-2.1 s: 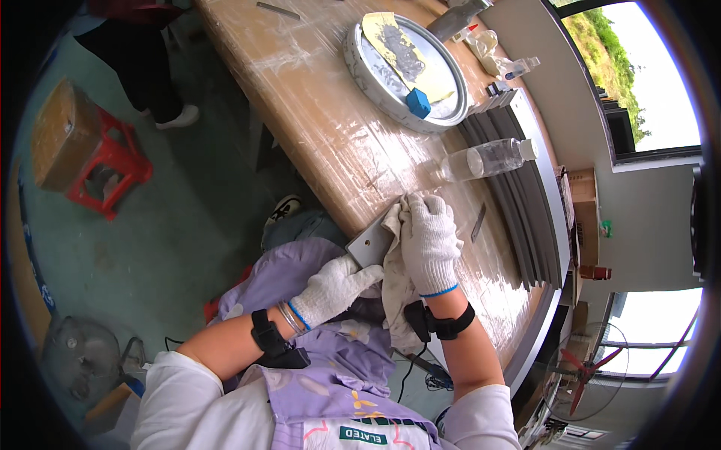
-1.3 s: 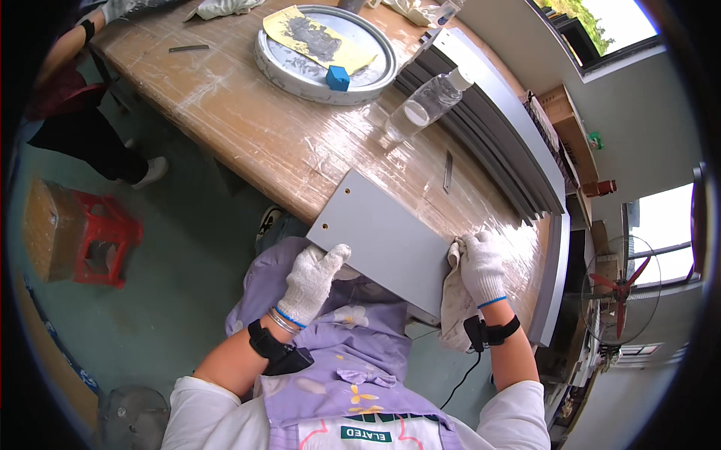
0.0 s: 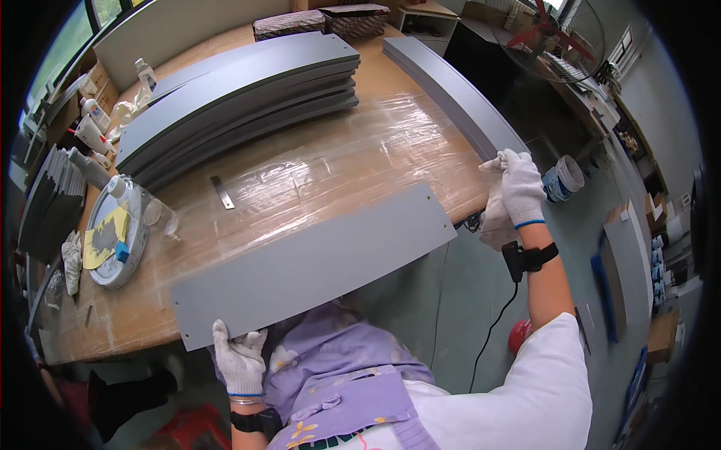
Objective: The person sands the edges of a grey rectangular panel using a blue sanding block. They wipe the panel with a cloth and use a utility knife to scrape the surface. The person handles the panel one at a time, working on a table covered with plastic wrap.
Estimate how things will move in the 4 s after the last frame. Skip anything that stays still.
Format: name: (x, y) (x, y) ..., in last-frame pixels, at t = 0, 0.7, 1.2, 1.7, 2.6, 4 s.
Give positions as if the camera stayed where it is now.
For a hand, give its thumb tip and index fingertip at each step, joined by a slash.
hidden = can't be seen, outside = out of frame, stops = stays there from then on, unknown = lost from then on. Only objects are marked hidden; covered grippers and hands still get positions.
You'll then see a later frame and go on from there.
grey rectangular panel: (321, 259) (316, 265) (316, 258) (306, 257) (261, 278) (336, 233)
stained white cloth: (496, 211) (370, 281) (467, 245) (378, 258) (241, 323) (281, 163)
left hand: (214, 324)/(225, 318) (234, 313)/(250, 309) (247, 302)/(270, 299) (168, 350)/(193, 334) (151, 345)/(198, 328) (217, 339)/(208, 317)
right hand: (501, 166)/(498, 160) (363, 282)/(355, 259) (493, 205)/(481, 197) (393, 239)/(377, 228) (223, 371)/(211, 369) (351, 299)/(339, 305)

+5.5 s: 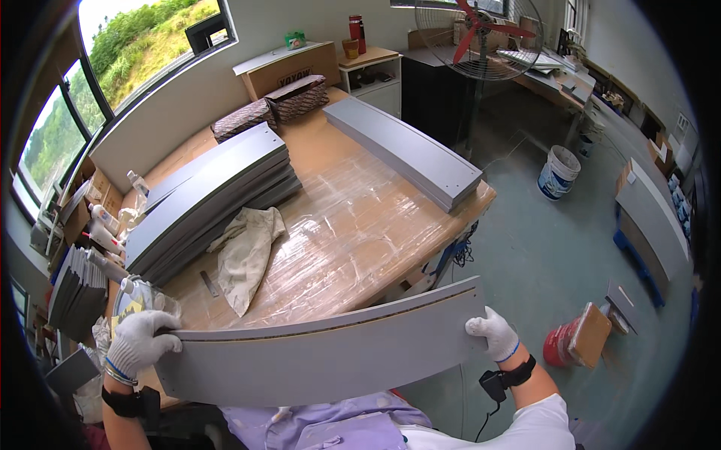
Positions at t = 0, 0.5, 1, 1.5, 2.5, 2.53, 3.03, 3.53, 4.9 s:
grey rectangular panel: (327, 355) (433, 143) (409, 126) (409, 127) (392, 126) (397, 133) stops
grey rectangular panel: (203, 186) (203, 186) (203, 186) (203, 186) (203, 186) (203, 186) (199, 196) (148, 221) (263, 341)
left hand: (177, 345)/(173, 330) (213, 349)/(197, 317) (194, 374)/(181, 352) (202, 362)/(190, 342) (122, 286)/(125, 283) (122, 283)/(124, 280) (136, 262)/(140, 267) (76, 288)/(79, 278) (199, 409)/(224, 388)
right hand: (471, 320)/(456, 314) (527, 212)/(518, 209) (472, 150)/(469, 150) (473, 157)/(470, 159) (375, 149)/(375, 150) (356, 149)/(357, 150) (292, 154)/(302, 147) (302, 146)/(297, 149) (302, 301)/(310, 268)

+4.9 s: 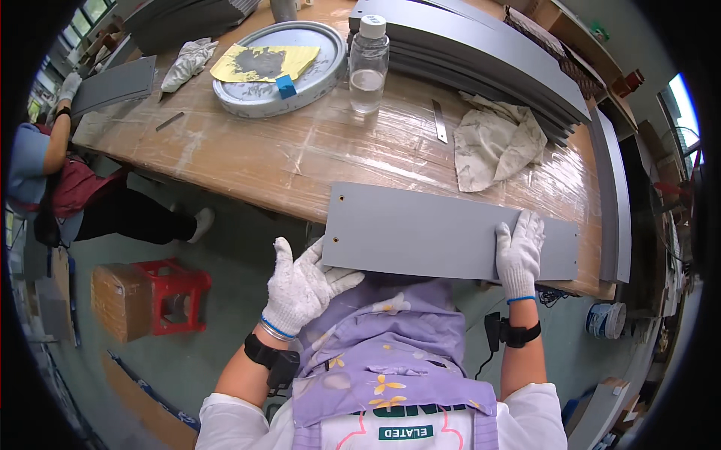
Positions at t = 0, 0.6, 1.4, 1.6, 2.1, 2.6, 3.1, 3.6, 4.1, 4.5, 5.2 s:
grey rectangular panel: (456, 234) (445, 232) (438, 233) (435, 232) (443, 234) (444, 234) (442, 237) (444, 235) (448, 231) (454, 228) (458, 228)
metal utility knife blade: (439, 121) (439, 121) (439, 118) (379, 166) (356, 201) (346, 213) (342, 191) (345, 190) (353, 178) (350, 206) (355, 188)
left hand: (276, 236)/(338, 233) (287, 242)/(350, 242) (340, 265)/(364, 254) (344, 266)/(360, 252) (349, 267)/(364, 256) (349, 267)/(365, 255) (346, 265)/(366, 255) (346, 263)/(367, 253) (351, 267)/(365, 252) (355, 270)/(364, 250) (356, 272)/(367, 259)
right hand: (497, 225)/(525, 208) (391, 205)/(385, 208) (434, 115)/(443, 112) (393, 170)/(386, 158) (379, 222)/(360, 197) (372, 226)/(350, 204) (367, 187)/(353, 182) (369, 198)/(350, 184) (372, 206)/(350, 183) (375, 222)/(353, 201) (376, 220)/(354, 197)

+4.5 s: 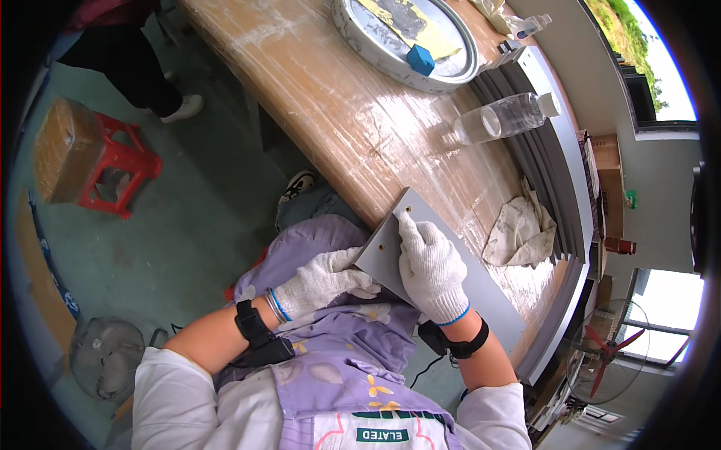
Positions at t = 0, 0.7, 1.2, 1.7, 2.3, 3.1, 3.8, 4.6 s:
grey rectangular panel: (445, 276) (446, 276) (444, 272) (443, 276) (443, 276) (443, 276) (439, 284) (433, 287)
metal utility knife blade: (398, 215) (415, 203) (343, 283) (402, 280) (427, 323) (407, 265) (520, 337) (510, 325)
left hand: (365, 276)/(380, 260) (364, 278)/(377, 269) (363, 273)/(374, 267) (339, 252)/(342, 222) (251, 238)/(267, 205) (328, 242)/(340, 221) (390, 270)/(434, 266) (376, 262)/(421, 257)
right hand: (413, 245)/(406, 213) (414, 244)/(411, 211) (381, 289)/(363, 259) (400, 290)/(389, 272) (418, 325)/(406, 308) (393, 271)/(396, 256) (491, 343)/(502, 335) (473, 332)/(478, 323)

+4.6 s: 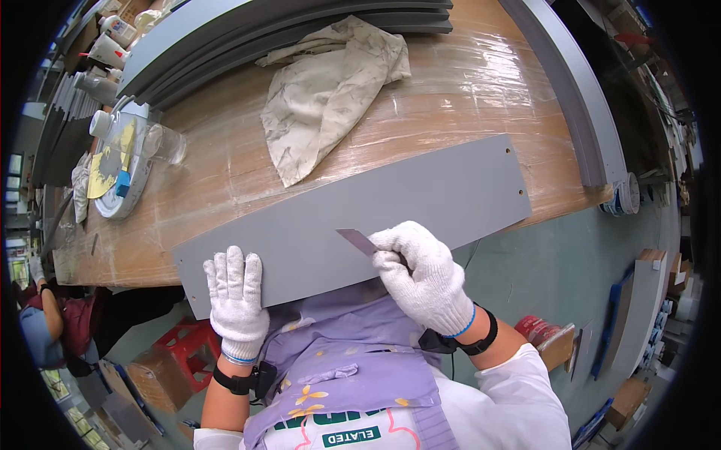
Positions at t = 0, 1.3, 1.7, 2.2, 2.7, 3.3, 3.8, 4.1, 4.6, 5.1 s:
grey rectangular panel: (355, 225) (340, 224) (348, 223) (344, 223) (357, 218) (356, 220) (357, 222) (357, 221) (362, 198) (352, 199)
metal utility knife blade: (358, 241) (578, 191) (503, 144) (446, 122) (490, 122) (492, 122) (491, 122) (495, 120) (326, 219) (554, 179)
left hand: (243, 291)/(255, 256) (173, 295)/(190, 277) (191, 301)/(211, 285) (207, 315)/(235, 304) (211, 315)/(232, 307) (211, 317)/(230, 310) (211, 317)/(230, 308) (212, 317)/(228, 307) (210, 299)/(222, 291) (192, 289)/(204, 280)
right hand: (381, 261)/(375, 246) (575, 202)/(569, 199) (500, 162)/(504, 159) (448, 147)/(453, 140) (493, 144)/(497, 122) (497, 146)/(503, 124) (496, 145)/(499, 123) (491, 146)/(494, 122) (376, 224)/(359, 194) (557, 196)/(558, 188)

